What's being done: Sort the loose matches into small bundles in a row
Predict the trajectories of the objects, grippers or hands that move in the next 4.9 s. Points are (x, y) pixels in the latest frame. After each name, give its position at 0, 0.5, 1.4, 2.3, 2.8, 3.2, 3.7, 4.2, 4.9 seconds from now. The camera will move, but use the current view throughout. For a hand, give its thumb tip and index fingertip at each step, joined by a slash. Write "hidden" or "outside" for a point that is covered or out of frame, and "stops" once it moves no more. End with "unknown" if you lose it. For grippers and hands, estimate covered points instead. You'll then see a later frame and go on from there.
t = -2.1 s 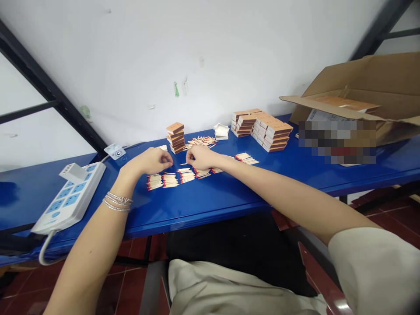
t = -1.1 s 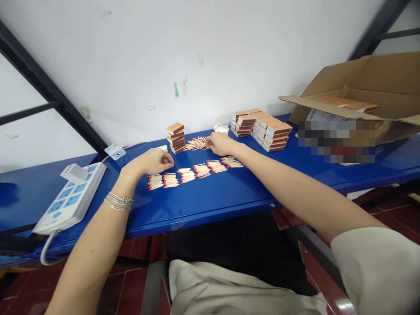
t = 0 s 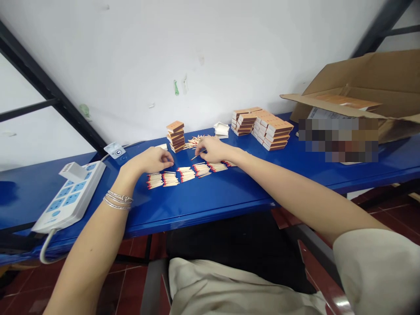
red-tipped wooden match: hidden hidden (211, 150) (215, 144) (216, 147) (219, 149) (219, 156) hidden hidden
red-tipped wooden match: hidden hidden hidden hidden hidden hidden hidden (203, 145) (228, 144)
right hand: (203, 155)/(197, 157) (209, 156)/(201, 160) (212, 146)/(213, 148) (218, 147)/(214, 145) (222, 148)/(217, 147) (224, 150)/(217, 149) (225, 154)/(217, 154) (205, 146)/(205, 146) (231, 145)/(229, 144)

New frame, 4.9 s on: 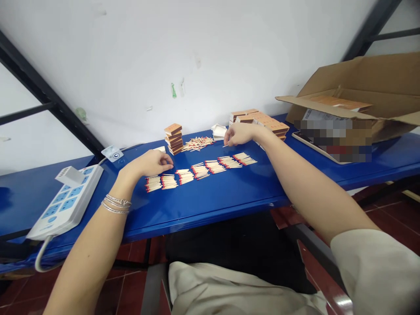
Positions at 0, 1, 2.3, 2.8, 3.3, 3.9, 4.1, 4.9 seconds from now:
red-tipped wooden match: (226, 146) (236, 153) hidden hidden hidden hidden hidden hidden
red-tipped wooden match: hidden hidden (200, 148) (182, 161) (175, 163) (152, 175) (153, 176) hidden
left hand: (173, 168)/(173, 167) (172, 167)/(173, 167) (171, 165)/(171, 165) (180, 159)/(182, 159) (171, 163)/(174, 164) (151, 174)/(153, 174) (152, 175)/(154, 175) (163, 168)/(163, 169)
right hand: (229, 147)/(227, 146) (237, 154)/(234, 151) (202, 151)/(201, 153) (189, 159)/(188, 162) (187, 159)/(186, 159) (193, 157)/(189, 154) (199, 150)/(195, 148) (205, 148)/(204, 151)

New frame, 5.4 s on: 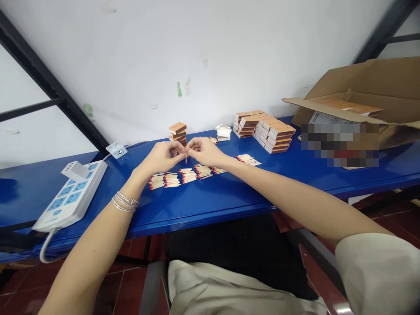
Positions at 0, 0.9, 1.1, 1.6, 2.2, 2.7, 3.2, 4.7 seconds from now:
red-tipped wooden match: (186, 158) (173, 171) hidden hidden hidden hidden hidden hidden
red-tipped wooden match: hidden hidden (204, 145) (191, 149) (184, 156) (188, 166) (188, 166) hidden
left hand: (189, 156)/(186, 155) (173, 168)/(175, 170) (175, 167)/(177, 169) (181, 159)/(181, 159) (184, 159)/(184, 159) (184, 164)/(189, 165) (180, 162)/(188, 165) (176, 161)/(185, 163)
right hand: (187, 152)/(185, 153) (212, 143)/(208, 142) (207, 148)/(203, 147) (196, 149)/(196, 151) (198, 148)/(194, 148) (198, 151)/(194, 150) (198, 153)/(197, 156) (203, 148)/(203, 149)

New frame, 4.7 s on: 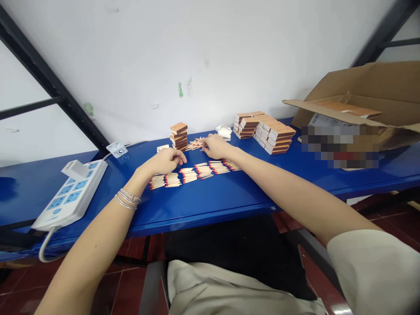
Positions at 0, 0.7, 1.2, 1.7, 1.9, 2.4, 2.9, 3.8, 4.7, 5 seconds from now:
red-tipped wooden match: (202, 150) (198, 155) (211, 158) (213, 160) (213, 160) (213, 160) (213, 160) hidden hidden hidden
red-tipped wooden match: hidden hidden hidden hidden (201, 144) (213, 140) (221, 148) (213, 160) hidden hidden
red-tipped wooden match: hidden hidden hidden hidden hidden (198, 150) (198, 150) (198, 150) (197, 151) (211, 150)
right hand: (204, 148)/(204, 149) (200, 153)/(198, 153) (216, 157)/(214, 158) (207, 149)/(203, 146) (203, 146)/(201, 146) (214, 142)/(212, 141) (222, 152)/(218, 150) (214, 161)/(211, 162) (193, 153)/(195, 152) (211, 152)/(210, 150)

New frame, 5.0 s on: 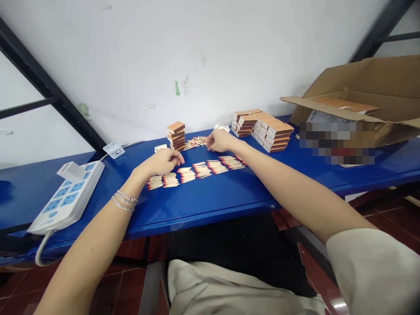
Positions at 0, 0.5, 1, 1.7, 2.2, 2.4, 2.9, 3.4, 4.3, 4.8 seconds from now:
red-tipped wooden match: (209, 149) (237, 154) hidden hidden hidden hidden hidden hidden hidden hidden
red-tipped wooden match: hidden hidden hidden (204, 146) (207, 146) (211, 144) (185, 152) (161, 163) (155, 174) (155, 174)
left hand: (175, 163)/(183, 164) (175, 163)/(183, 164) (175, 163)/(183, 165) (174, 163)/(183, 165) (174, 163)/(182, 164) (174, 162)/(182, 163) (187, 152)/(185, 153) (159, 166)/(161, 166) (151, 166)/(158, 167) (153, 167)/(160, 167)
right hand: (209, 151)/(208, 149) (237, 156)/(233, 152) (217, 144)/(214, 142) (206, 147)/(207, 147) (209, 147)/(208, 148) (214, 145)/(213, 146) (186, 151)/(186, 153) (192, 149)/(190, 149) (205, 147)/(203, 145) (204, 146)/(202, 146)

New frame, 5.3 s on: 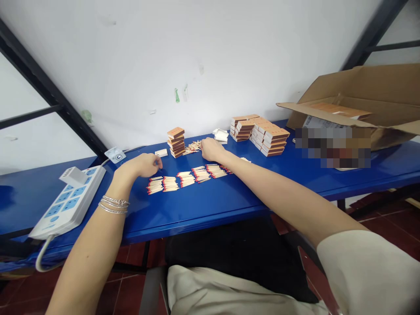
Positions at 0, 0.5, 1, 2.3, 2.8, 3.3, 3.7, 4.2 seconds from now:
red-tipped wooden match: (202, 151) (183, 163) (179, 164) hidden hidden hidden hidden hidden
red-tipped wooden match: hidden hidden hidden (201, 149) (185, 162) (184, 171) hidden hidden
left hand: (154, 170)/(161, 170) (176, 160)/(177, 159) (176, 165)/(177, 167) (171, 166)/(172, 169) stops
right hand: (204, 150)/(202, 148) (193, 164)/(191, 166) (184, 166)/(182, 169) (203, 149)/(203, 151) (196, 160)/(193, 162) (197, 158)/(195, 160) (205, 148)/(203, 147) (212, 147)/(209, 147)

